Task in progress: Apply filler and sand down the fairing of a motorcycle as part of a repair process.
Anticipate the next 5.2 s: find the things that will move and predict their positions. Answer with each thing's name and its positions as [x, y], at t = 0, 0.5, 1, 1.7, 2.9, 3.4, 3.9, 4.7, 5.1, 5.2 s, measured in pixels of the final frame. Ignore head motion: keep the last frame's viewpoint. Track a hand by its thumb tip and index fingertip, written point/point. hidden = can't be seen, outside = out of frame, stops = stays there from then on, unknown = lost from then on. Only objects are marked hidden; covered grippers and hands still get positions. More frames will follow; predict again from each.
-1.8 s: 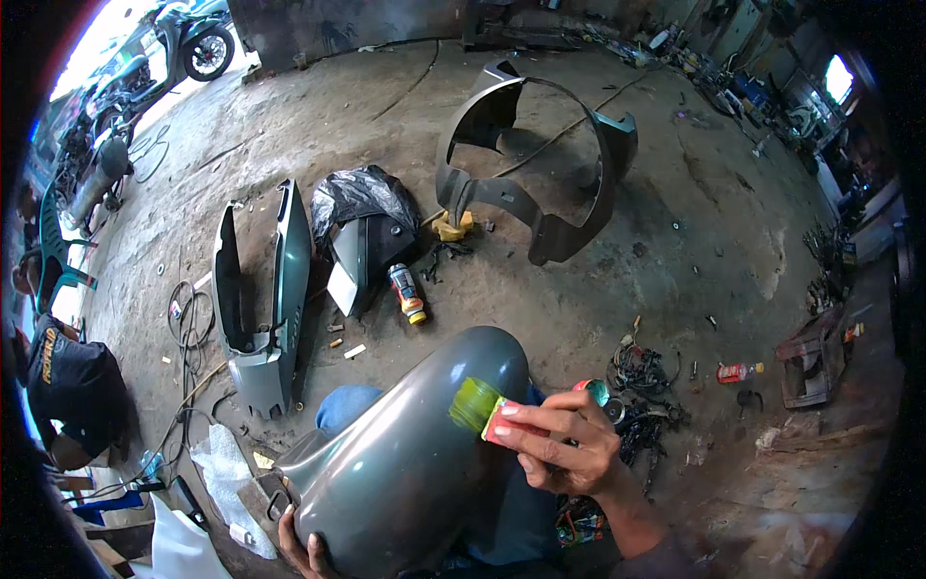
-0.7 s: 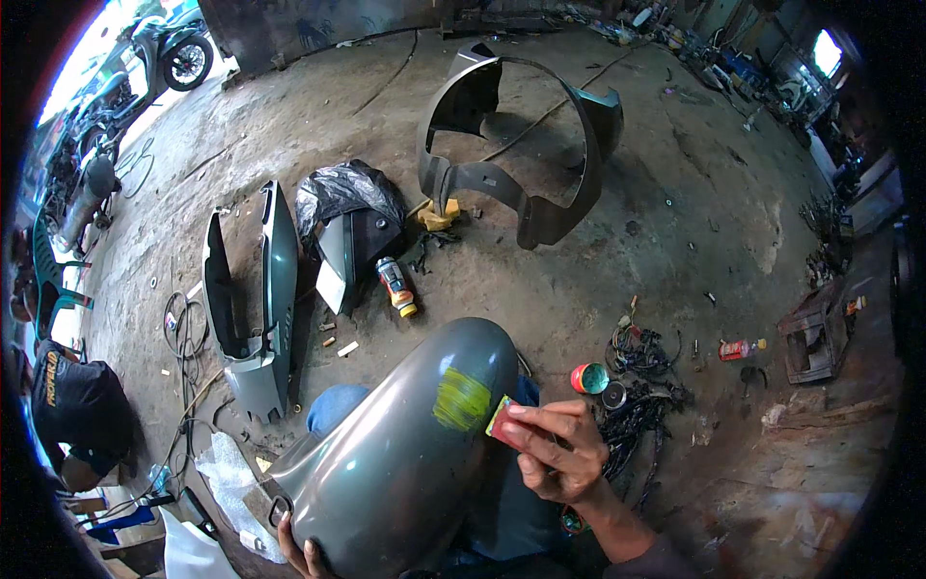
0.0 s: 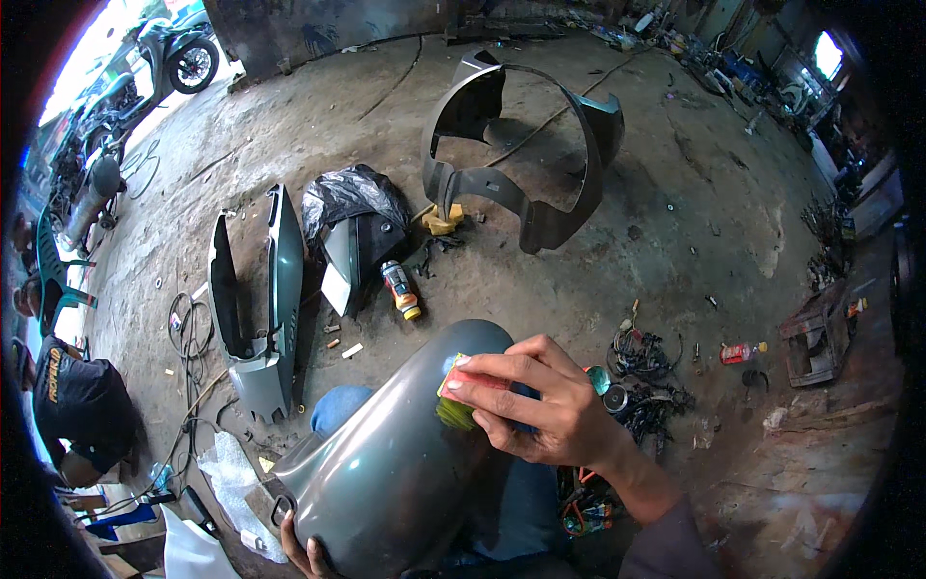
small red filler spreader: [466, 381] [491, 405] [517, 415] [490, 409] [482, 402] [504, 419] [565, 394] [507, 421] [480, 423] [466, 424]
left hand: [363, 552]/[300, 533] [365, 551]/[309, 534] [392, 557]/[309, 533] [389, 555]/[313, 532] unknown
right hand: [476, 413]/[454, 387] [501, 437]/[481, 415] [521, 446]/[509, 420] [492, 438]/[481, 410] [495, 433]/[472, 409] [510, 451]/[497, 426] [592, 403]/[553, 385] [518, 450]/[502, 421] [493, 446]/[470, 420] [479, 448]/[454, 423]

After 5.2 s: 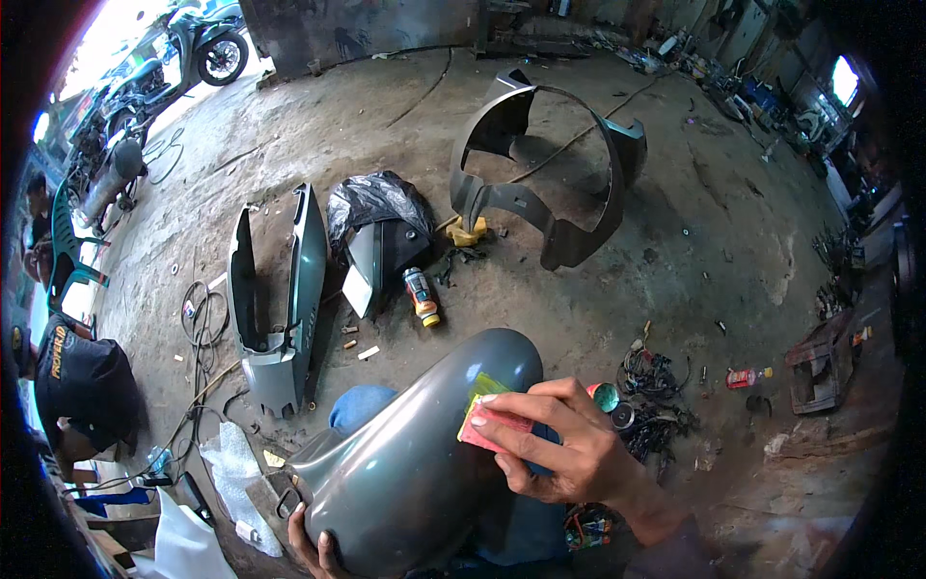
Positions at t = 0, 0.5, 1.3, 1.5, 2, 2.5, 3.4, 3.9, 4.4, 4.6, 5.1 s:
small red filler spreader: [491, 426] [512, 440] [487, 384] [507, 396] [549, 414] [477, 380] [485, 387] [534, 396] [508, 419] [510, 424] [516, 403]
right hand: [500, 449]/[480, 424] [522, 464]/[504, 437] [497, 409]/[481, 388] [516, 421]/[500, 398] [557, 434]/[545, 411] [485, 400]/[476, 382] [493, 409]/[484, 391] [532, 429]/[524, 384] [508, 455]/[506, 410] [508, 454]/[505, 414] [521, 432]/[509, 402]

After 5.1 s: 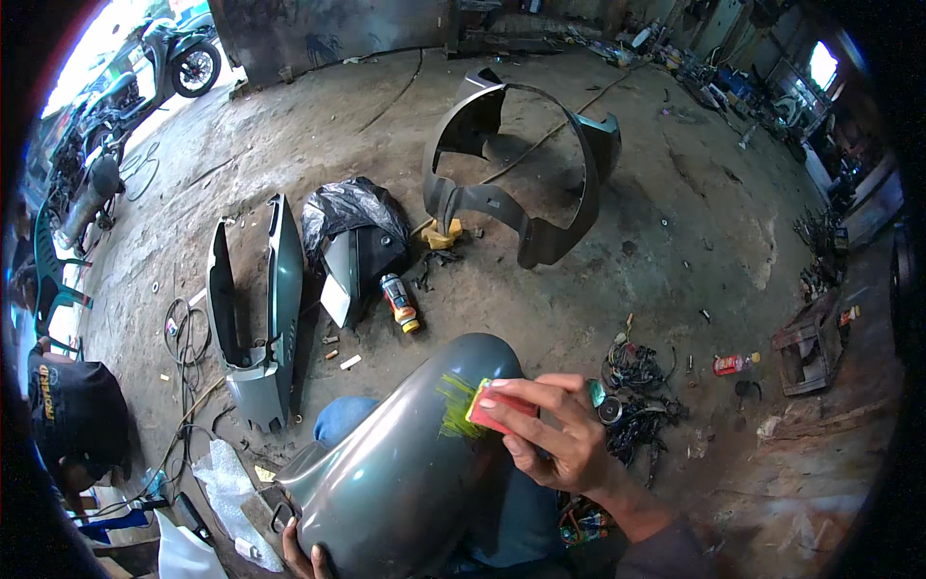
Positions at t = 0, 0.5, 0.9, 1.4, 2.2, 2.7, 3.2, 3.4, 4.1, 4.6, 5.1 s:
small red filler spreader: [496, 408] [494, 419] [506, 425] [532, 428] [529, 427] [490, 410] [532, 403] [535, 409] [503, 408] [503, 401] [497, 424]
left hand: [384, 563]/[306, 535] [382, 563]/[302, 533] [389, 565]/[312, 541] [381, 564]/[304, 533] [392, 566]/[311, 538] [388, 565]/[308, 537] [385, 564]/[303, 535] [385, 563]/[303, 533] [388, 564]/[311, 539] [402, 568]/[324, 547] [398, 565]/[322, 542]
right hand: [504, 437]/[489, 408] [500, 450]/[483, 424] [510, 458]/[497, 431] [536, 452]/[522, 422] [523, 458]/[515, 425] [495, 440]/[476, 411] [543, 431]/[531, 399] [539, 438]/[530, 407] [521, 427]/[501, 393] [523, 418]/[506, 382] [507, 451]/[485, 411]

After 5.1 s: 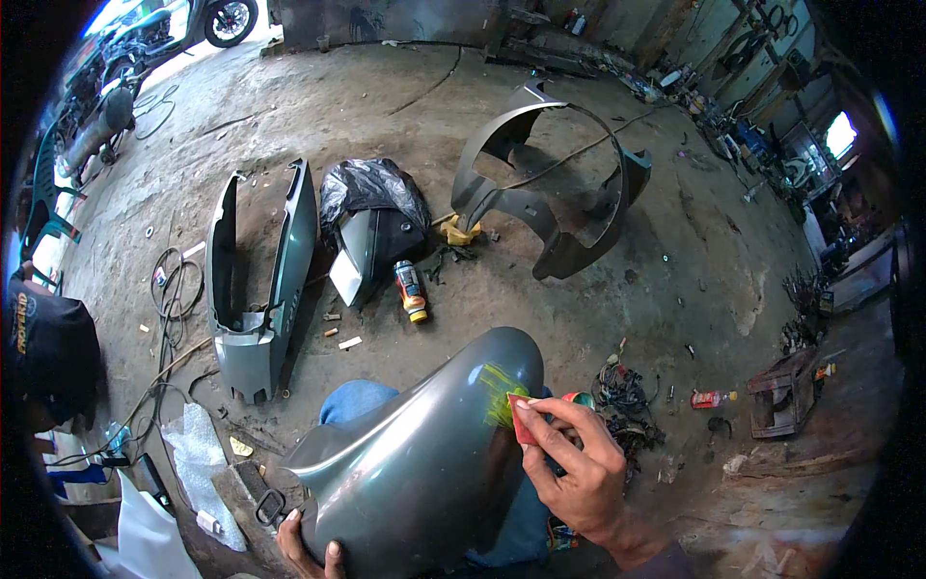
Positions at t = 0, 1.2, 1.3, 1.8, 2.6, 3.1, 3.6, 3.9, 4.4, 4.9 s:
glossy grey motorcycle fender: [417, 460] [410, 453] [412, 454] [412, 455] [406, 452] [403, 452] [401, 450] [399, 449] [413, 456] [419, 459]
small red filler spreader: [524, 420] [534, 400] [526, 399] [514, 408] [515, 415] [535, 417] [521, 413] [518, 443] [524, 450] [491, 469]
left hand: [388, 558]/[319, 529] [376, 556]/[307, 527] [388, 559]/[321, 538] [380, 558]/[309, 527] [376, 556]/[304, 528] [371, 556]/[301, 524] unknown
right hand: [527, 447]/[518, 405] [537, 422]/[538, 390] [524, 422]/[527, 391] [510, 436]/[514, 401] [508, 444]/[511, 407] [534, 441]/[533, 410] [517, 437]/[520, 405] [511, 468]/[514, 434] [521, 475]/[517, 446] [493, 497]/[479, 475]

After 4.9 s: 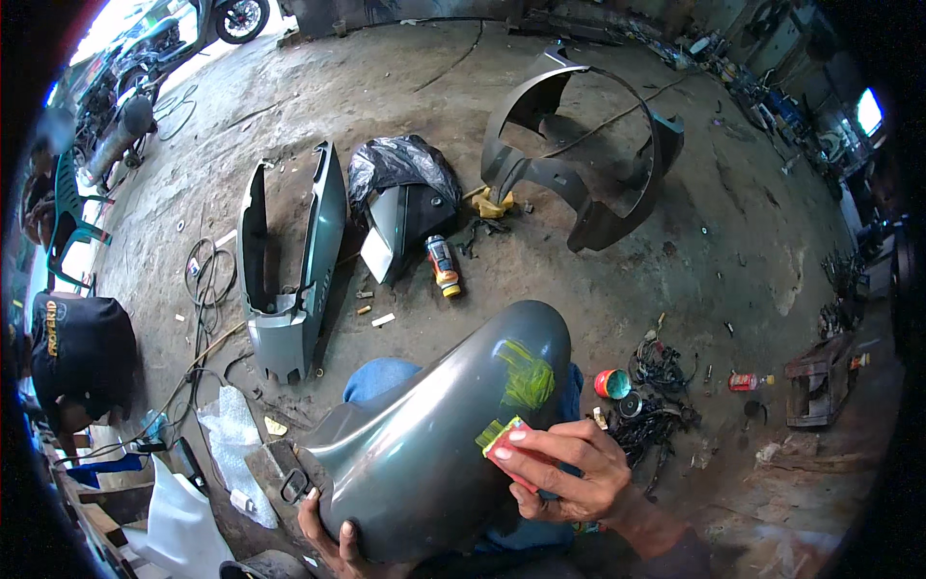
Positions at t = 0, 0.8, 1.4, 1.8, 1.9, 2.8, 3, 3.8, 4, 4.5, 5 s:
glossy grey motorcycle fender: [443, 437] [446, 441] [441, 442] [440, 442] [445, 441] [437, 441] [438, 440] [435, 442] [436, 440] [430, 430] [406, 413]
small red filler spreader: [509, 450] [497, 459] [472, 454] [500, 387] [497, 385] [520, 390] [487, 388] [480, 390] [497, 398] [628, 317] [586, 386]
left hand: [406, 536]/[340, 514] [420, 539]/[349, 515] [421, 540]/[347, 518] [421, 540]/[352, 518] [420, 540]/[353, 517] [424, 542]/[350, 519] [424, 541]/[350, 519] [423, 543]/[347, 521] [421, 541]/[347, 518] [397, 534]/[326, 502] [361, 517]/[284, 472]
right hand: [511, 480]/[496, 457] [503, 483]/[484, 457] [486, 481]/[463, 458] [505, 408]/[489, 379] [498, 411]/[480, 380] [524, 406]/[512, 387] [495, 405]/[478, 377] [490, 411]/[472, 386] [505, 418]/[479, 397] [663, 317]/[621, 307] [599, 407]/[591, 368]

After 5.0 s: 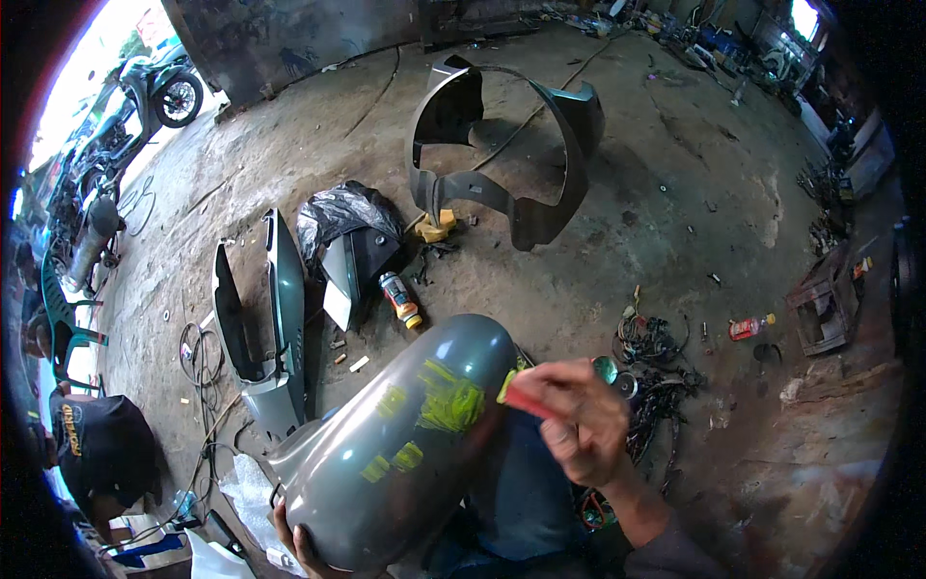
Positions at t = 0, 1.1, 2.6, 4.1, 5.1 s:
small red filler spreader: [527, 395] [497, 410] [491, 393] [492, 398] [509, 385]
right hand: [545, 414]/[528, 375] [498, 444]/[480, 409] [498, 432]/[478, 395] [503, 436]/[473, 404] [519, 421]/[496, 387]

